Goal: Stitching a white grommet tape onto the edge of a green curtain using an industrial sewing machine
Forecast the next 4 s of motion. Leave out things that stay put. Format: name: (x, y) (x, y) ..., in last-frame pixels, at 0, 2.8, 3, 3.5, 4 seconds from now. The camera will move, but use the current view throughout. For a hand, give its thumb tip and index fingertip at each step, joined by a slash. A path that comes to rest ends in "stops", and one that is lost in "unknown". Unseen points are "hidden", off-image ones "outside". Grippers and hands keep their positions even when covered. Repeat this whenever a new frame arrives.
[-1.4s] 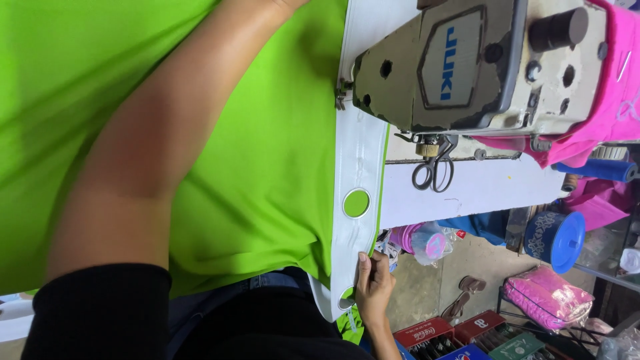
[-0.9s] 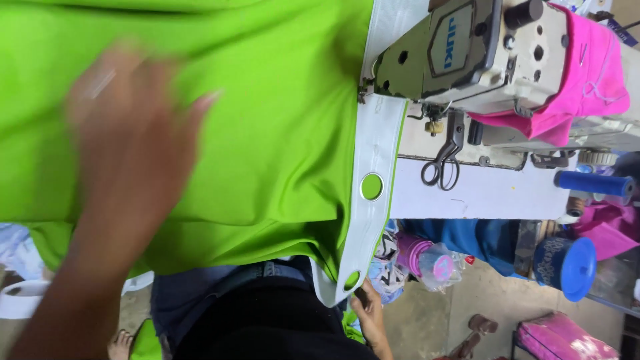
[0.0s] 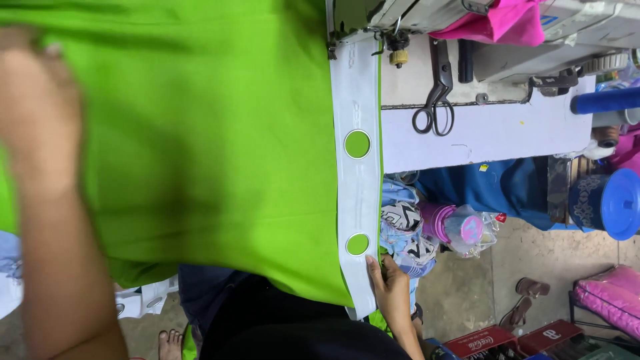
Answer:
green curtain fabric: (200, 140) (228, 138) (210, 113) (181, 142) (229, 150)
white grommet tape: (358, 178) (371, 136) (372, 137) (367, 142) (359, 154)
right hand: (370, 261)/(372, 274) (388, 234)/(379, 219) (363, 258)/(366, 238) (446, 270)/(436, 263) (377, 266)/(373, 274)

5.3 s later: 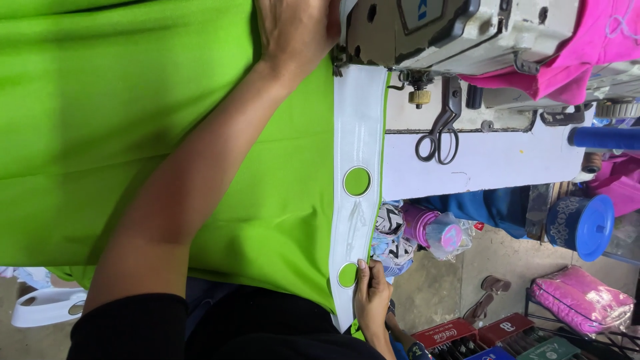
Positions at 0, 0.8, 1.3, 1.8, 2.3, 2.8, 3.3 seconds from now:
green curtain fabric: (160, 125) (146, 87) (103, 73) (93, 84) (143, 176) (173, 146) (150, 104)
white grommet tape: (358, 155) (359, 177) (363, 152) (371, 137) (376, 159) (358, 178) (353, 171)
right hand: (362, 266)/(360, 276) (368, 242)/(365, 248) (373, 224)/(369, 232) (384, 249)/(372, 219) (445, 292)/(469, 265) (366, 278)/(372, 291) (359, 268)/(365, 278)

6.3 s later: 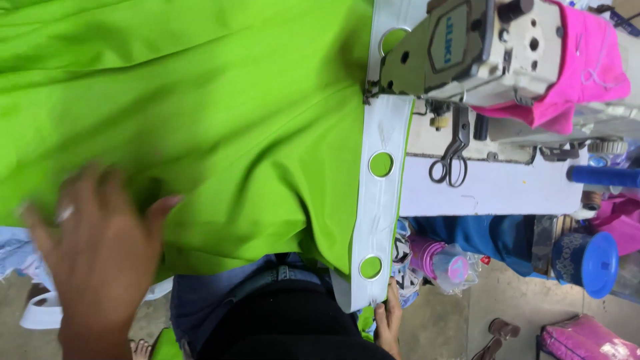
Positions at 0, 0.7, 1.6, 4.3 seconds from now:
green curtain fabric: (205, 130) (203, 149) (204, 118) (216, 143)
white grommet tape: (378, 192) (369, 205) (367, 193) (365, 220)
right hand: (383, 301)/(374, 278) (372, 294)/(366, 305) (366, 271)/(369, 290) (369, 286)/(367, 289)

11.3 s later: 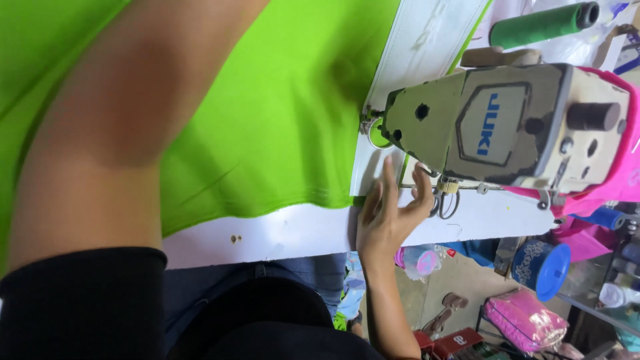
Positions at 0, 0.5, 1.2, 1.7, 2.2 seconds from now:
green curtain fabric: (250, 125) (198, 133) (203, 112) (190, 99) (175, 80)
white grommet tape: (375, 160) (384, 164) (386, 158) (387, 148) (370, 36)
right hand: (383, 187)/(384, 163) (339, 212)/(350, 191) (340, 208)/(354, 180) (343, 192)/(358, 162) (358, 178)/(370, 149)

